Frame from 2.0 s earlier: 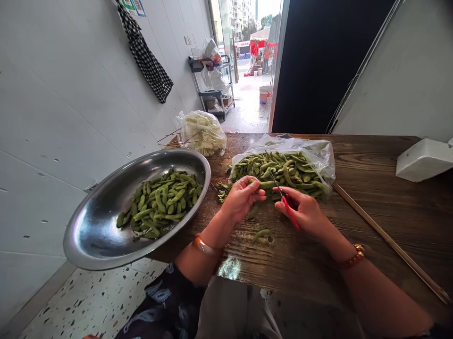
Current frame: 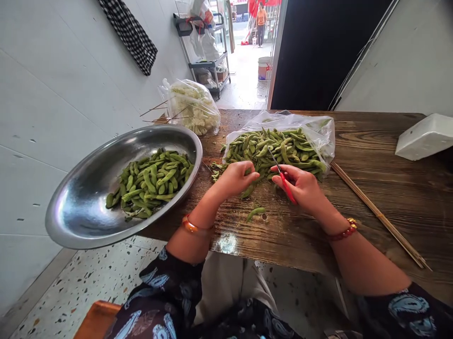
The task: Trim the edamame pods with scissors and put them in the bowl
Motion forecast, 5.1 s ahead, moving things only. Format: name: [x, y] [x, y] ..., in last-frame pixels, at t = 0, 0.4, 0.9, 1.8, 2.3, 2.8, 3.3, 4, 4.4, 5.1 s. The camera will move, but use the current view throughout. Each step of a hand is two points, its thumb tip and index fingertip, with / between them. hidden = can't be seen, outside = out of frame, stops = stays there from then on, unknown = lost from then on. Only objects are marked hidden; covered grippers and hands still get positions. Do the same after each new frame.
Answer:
red-handled scissors: [282, 176] [281, 176] [279, 179] [273, 181] [271, 180] [269, 182] [272, 179] [274, 177] [272, 176] [270, 178]
green edamame pod: [248, 192] [247, 182] [256, 169] [255, 174] [253, 171] hidden hidden [255, 164] [263, 168] hidden
left hand: [258, 175]/[250, 178] [249, 190]/[246, 188] [262, 174]/[264, 169] [272, 175]/[271, 174] [270, 173]/[267, 176] [265, 175]/[264, 178] [261, 168]/[258, 169] [255, 160]/[250, 161] [262, 166]/[256, 170] [248, 156]/[243, 162]
right hand: [273, 178]/[271, 172] [272, 179]/[271, 170] [270, 182]/[270, 171] [264, 190]/[265, 171] [265, 188]/[263, 174] [264, 189]/[261, 179] [265, 185]/[264, 174] [266, 185]/[267, 167] [265, 183]/[267, 168] [266, 183]/[265, 173]

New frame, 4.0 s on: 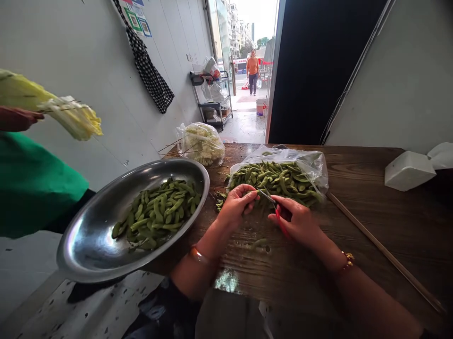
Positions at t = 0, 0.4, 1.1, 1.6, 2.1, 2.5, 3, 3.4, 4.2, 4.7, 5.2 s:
curved green edamame pod: [259, 242] [259, 242] [259, 242] [259, 242] [258, 233] [263, 209] [261, 204] [261, 209] [259, 209] [260, 203] [256, 191]
left hand: [259, 191]/[254, 192] [266, 197]/[260, 200] [253, 187]/[248, 192] [266, 208]/[265, 210] [258, 246]/[258, 238] [266, 211]/[264, 216] [267, 198]/[266, 202] [270, 203]/[270, 205] [269, 202]/[267, 208] [265, 198]/[263, 201] [255, 190]/[250, 190]
right hand: [270, 214]/[270, 197] [269, 213]/[270, 197] [269, 212]/[268, 202] [272, 207]/[273, 195] [273, 208]/[273, 196] [275, 207]/[275, 195] [270, 217]/[268, 201] [268, 219]/[268, 201] [268, 218]/[266, 210] [269, 216]/[268, 207] [270, 216]/[269, 199]

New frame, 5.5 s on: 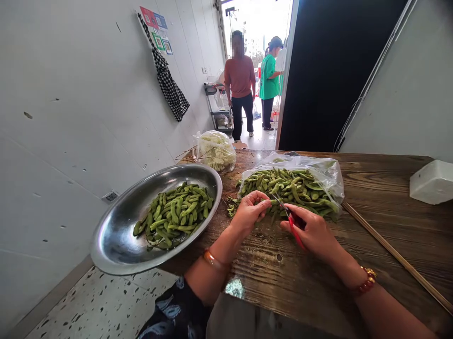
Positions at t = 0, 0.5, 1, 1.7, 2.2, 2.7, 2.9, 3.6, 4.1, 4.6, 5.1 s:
red-handled scissors: [290, 216] [288, 213] [289, 215] [286, 224] [292, 218] [296, 212] [296, 211] [330, 208] [338, 250] [335, 249] [337, 256]
left hand: [274, 200]/[269, 202] [274, 199]/[272, 201] [281, 205]/[278, 207] [270, 200]/[268, 207] [269, 204]/[269, 207] [268, 214]/[269, 204] [267, 214]/[271, 208] [272, 212]/[270, 208] [276, 208]/[270, 204] [274, 208]/[270, 205] [276, 232]/[271, 228]
right hand: [282, 222]/[282, 207] [282, 222]/[282, 205] [283, 221]/[283, 205] [282, 231]/[282, 219] unknown

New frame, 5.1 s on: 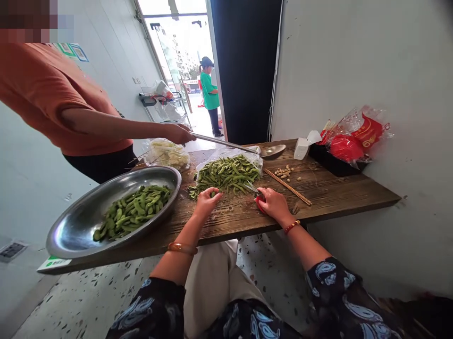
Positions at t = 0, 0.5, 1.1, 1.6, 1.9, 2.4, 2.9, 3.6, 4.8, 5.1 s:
red-handled scissors: [258, 196] [254, 204] [245, 200] [235, 179] [229, 181] stops
left hand: [222, 193]/[220, 194] [223, 203]/[228, 200] [213, 189]/[215, 189] [218, 175]/[220, 177] [217, 177]/[219, 180] [222, 181]/[224, 181] [221, 181]/[224, 181] [217, 178]/[218, 180] stops
right hand: [257, 199]/[257, 190] [251, 208]/[251, 198] [242, 205]/[242, 196] [228, 179]/[230, 177] [224, 186]/[224, 177] [224, 192]/[221, 178] [223, 193]/[221, 180] [224, 187]/[224, 176] stops

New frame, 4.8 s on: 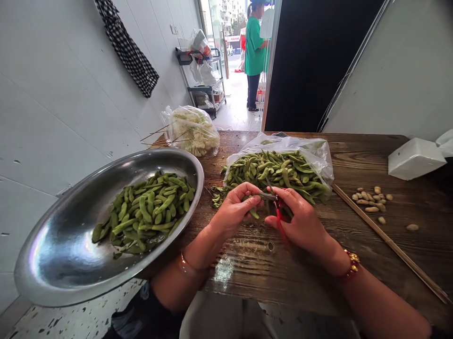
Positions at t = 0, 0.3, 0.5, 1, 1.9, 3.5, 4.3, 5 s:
red-handled scissors: [277, 202] [276, 205] [278, 202] [276, 197] [266, 198] hidden [260, 201] [268, 194]
handful of peanuts in shells: [372, 199] [372, 199] [372, 199] [372, 199] [364, 191] outside stops
left hand: [265, 197]/[260, 197] [264, 197]/[260, 197] [264, 197]/[260, 194] [257, 187]/[253, 190] [263, 190]/[262, 191] unknown
right hand: [266, 217]/[268, 190] [266, 217]/[268, 192] [268, 214]/[269, 192] [266, 209]/[271, 187] [349, 191]/[358, 172] outside [299, 215]/[292, 199] [270, 200]/[268, 181]

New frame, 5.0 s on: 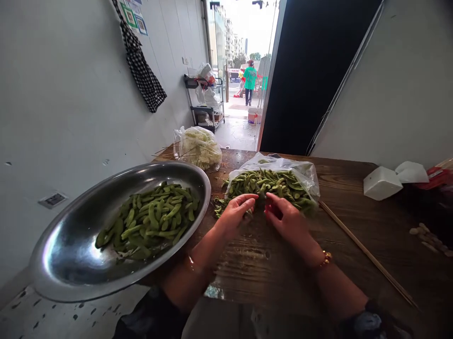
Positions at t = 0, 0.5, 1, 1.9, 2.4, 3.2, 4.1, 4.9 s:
red-handled scissors: [268, 205] [289, 195] [296, 195] [281, 205] [270, 212] stops
green edamame pod: hidden [256, 207] [235, 205] [254, 202] [255, 205] [252, 205] [253, 206] [256, 202]
left hand: [257, 200]/[259, 198] [257, 202]/[257, 198] [246, 193]/[242, 194] [259, 205]/[258, 201] [257, 202]/[252, 201] [264, 210]/[260, 206] [265, 212]/[262, 209] [254, 199]/[249, 199]
right hand: [269, 211]/[267, 194] [284, 200]/[283, 187] [299, 195]/[286, 186] [276, 210]/[270, 197] [264, 220]/[264, 203] [260, 225]/[261, 203] [262, 221]/[260, 203] [259, 221]/[263, 201]

